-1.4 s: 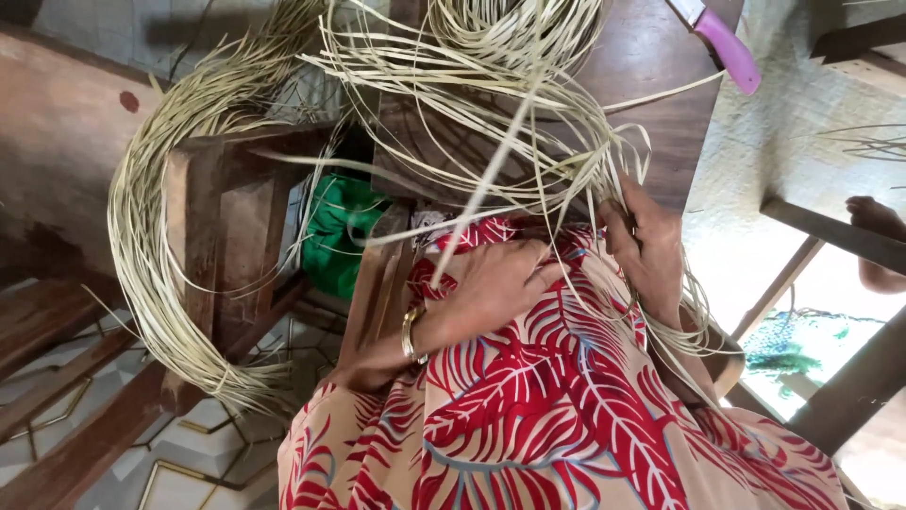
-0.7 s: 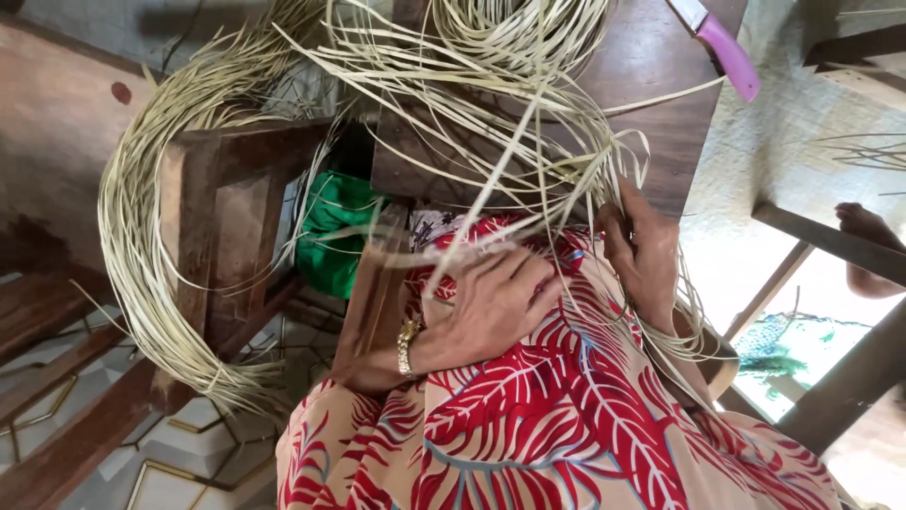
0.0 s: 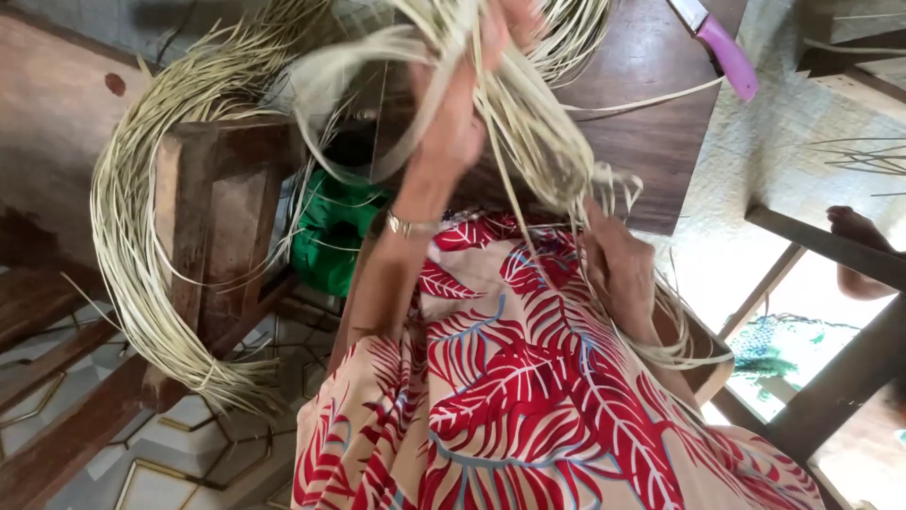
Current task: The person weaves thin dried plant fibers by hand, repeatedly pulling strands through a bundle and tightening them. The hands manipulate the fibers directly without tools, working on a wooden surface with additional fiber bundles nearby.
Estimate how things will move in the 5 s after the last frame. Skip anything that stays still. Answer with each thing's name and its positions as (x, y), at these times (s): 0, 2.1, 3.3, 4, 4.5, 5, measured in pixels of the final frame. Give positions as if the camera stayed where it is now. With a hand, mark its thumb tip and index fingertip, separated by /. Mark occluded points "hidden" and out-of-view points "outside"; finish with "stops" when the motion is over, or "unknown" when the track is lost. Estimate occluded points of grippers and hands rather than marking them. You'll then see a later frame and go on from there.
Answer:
partly woven bundle of dried fibers: (566, 170) (519, 137) (537, 143) (555, 154) (525, 141) (525, 141)
single dried fiber strand: hidden (406, 247) (406, 247) (475, 230) (598, 189) (582, 256)
left hand: (498, 40)/(526, 20) (503, 133)/(493, 144) (544, 147)/(539, 121) (600, 160)/(587, 170) (520, 216)/(519, 221) (566, 282)/(573, 277)
right hand: (589, 230)/(586, 201) (848, 150)/outside (592, 125)/(590, 120) (654, 134)/(651, 139) outside (540, 275)/(523, 214)

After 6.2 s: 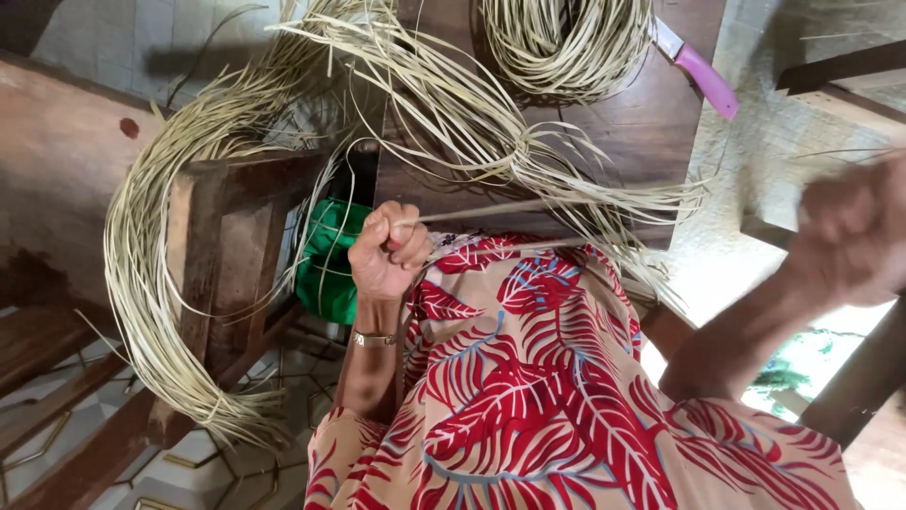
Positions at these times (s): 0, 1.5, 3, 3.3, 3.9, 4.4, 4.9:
partly woven bundle of dried fibers: (521, 160) (521, 160) (506, 162) (507, 168) (516, 180) (520, 177) (529, 170)
single dried fiber strand: (488, 210) (550, 170) (604, 123) (594, 132) (588, 137) hidden hidden
left hand: (390, 223)/(397, 241) (549, 185)/(548, 176) (506, 169)/(499, 172) (503, 184)/(503, 175) (509, 176)/(509, 181) (515, 180)/(516, 186) (516, 171)/(518, 182)
right hand: (882, 176)/(887, 227) (552, 193)/(554, 188) (515, 156)/(521, 152) (506, 162)/(505, 151) (534, 192)/(538, 195) stops

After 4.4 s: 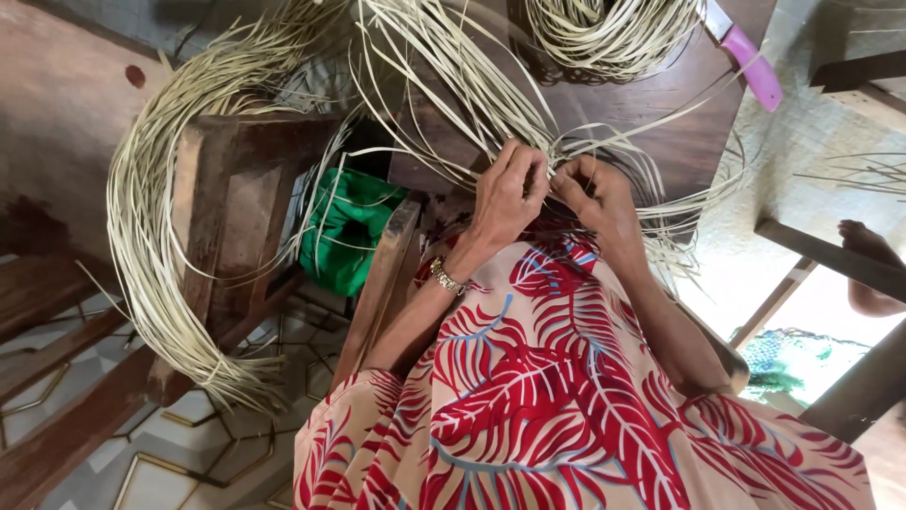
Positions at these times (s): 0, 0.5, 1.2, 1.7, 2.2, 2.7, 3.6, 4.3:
partly woven bundle of dried fibers: (549, 162) (559, 155) (559, 165) (566, 167) (566, 169) (569, 174) (577, 171) (568, 168)
left hand: (541, 164)/(541, 171) (543, 155)/(544, 167) (552, 167)/(552, 165) (560, 172)/(552, 182) (561, 179)/(561, 181) (565, 180)/(564, 181) (572, 181)/(566, 181) (557, 174)/(546, 164)
right hand: (558, 172)/(554, 183) (560, 179)/(561, 180) (580, 198)/(587, 200) (782, 137)/(804, 129) (577, 182)/(573, 165) (568, 199)/(586, 193) (873, 280)/(867, 296) (576, 205)/(567, 185)

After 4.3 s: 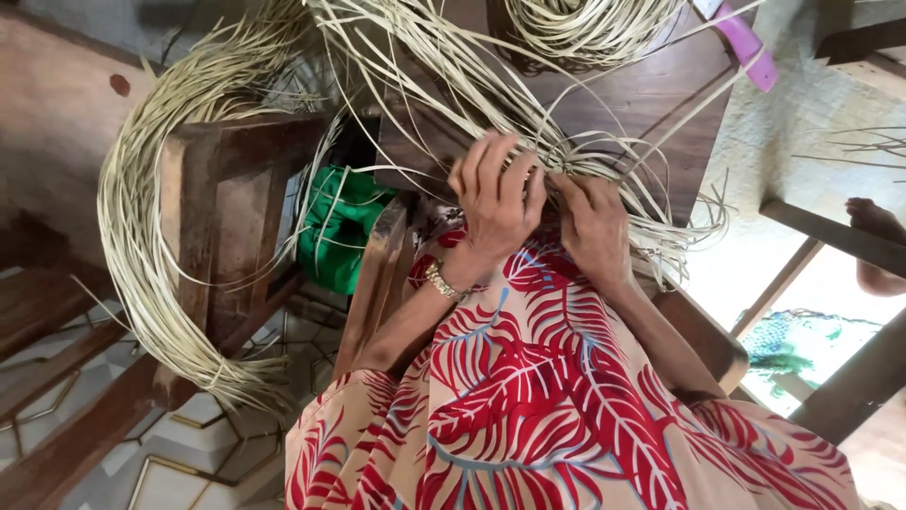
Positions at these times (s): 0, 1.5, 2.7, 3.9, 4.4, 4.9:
partly woven bundle of dried fibers: (555, 160) (572, 157) (579, 166) (586, 171) stops
left hand: (543, 166)/(530, 157) (557, 170)/(560, 169) (565, 173)/(565, 175) (572, 176)/(572, 176) (577, 182)/(577, 182) (580, 184)/(578, 183)
right hand: (566, 196)/(556, 176) (564, 182)/(566, 175) (600, 182)/(604, 182) (606, 179)/(607, 180) (581, 197)/(584, 194) (589, 201)/(595, 197)

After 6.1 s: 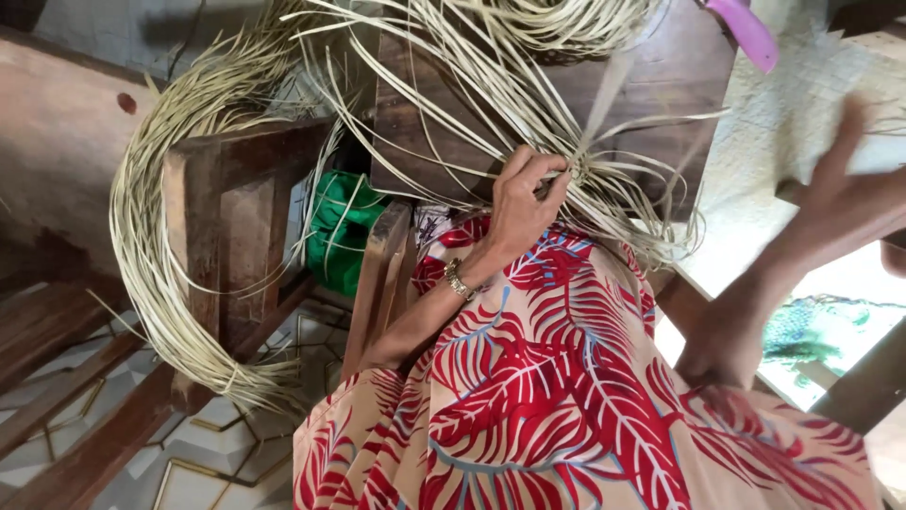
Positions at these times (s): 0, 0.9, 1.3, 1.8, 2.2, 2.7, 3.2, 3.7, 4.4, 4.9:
partly woven bundle of dried fibers: (576, 167) (578, 167) (583, 173) (578, 168) (580, 169) (580, 167) (573, 174) (565, 176) (568, 179) (551, 173)
left hand: (567, 174)/(565, 166) (570, 180)/(563, 178) (575, 181)/(566, 184) (567, 176)/(568, 173) (576, 178)/(575, 179) (579, 187)/(568, 181) (564, 175)/(562, 178) (544, 163)/(536, 166) (564, 173)/(558, 172) (536, 169)/(540, 176)

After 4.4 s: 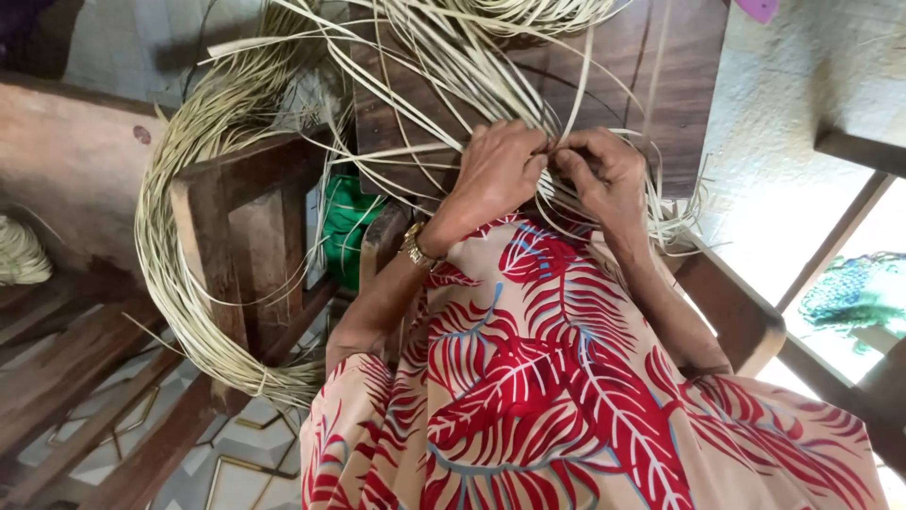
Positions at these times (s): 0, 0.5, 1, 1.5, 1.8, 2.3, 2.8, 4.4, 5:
left hand: (545, 160)/(539, 160) (517, 159)/(523, 166) (520, 162)/(521, 163) (522, 164)/(528, 160) (523, 163)/(530, 161) (529, 165)/(529, 164) (524, 168)/(524, 174) (542, 174)/(541, 175) (543, 166)/(533, 169)
right hand: (560, 151)/(558, 148) (547, 173)/(547, 140) (532, 151)/(533, 145) (543, 140)/(542, 143) (538, 175)/(540, 172) (539, 201)/(538, 194) (541, 214)/(554, 203) (618, 128)/(608, 129) (523, 206)/(525, 188)

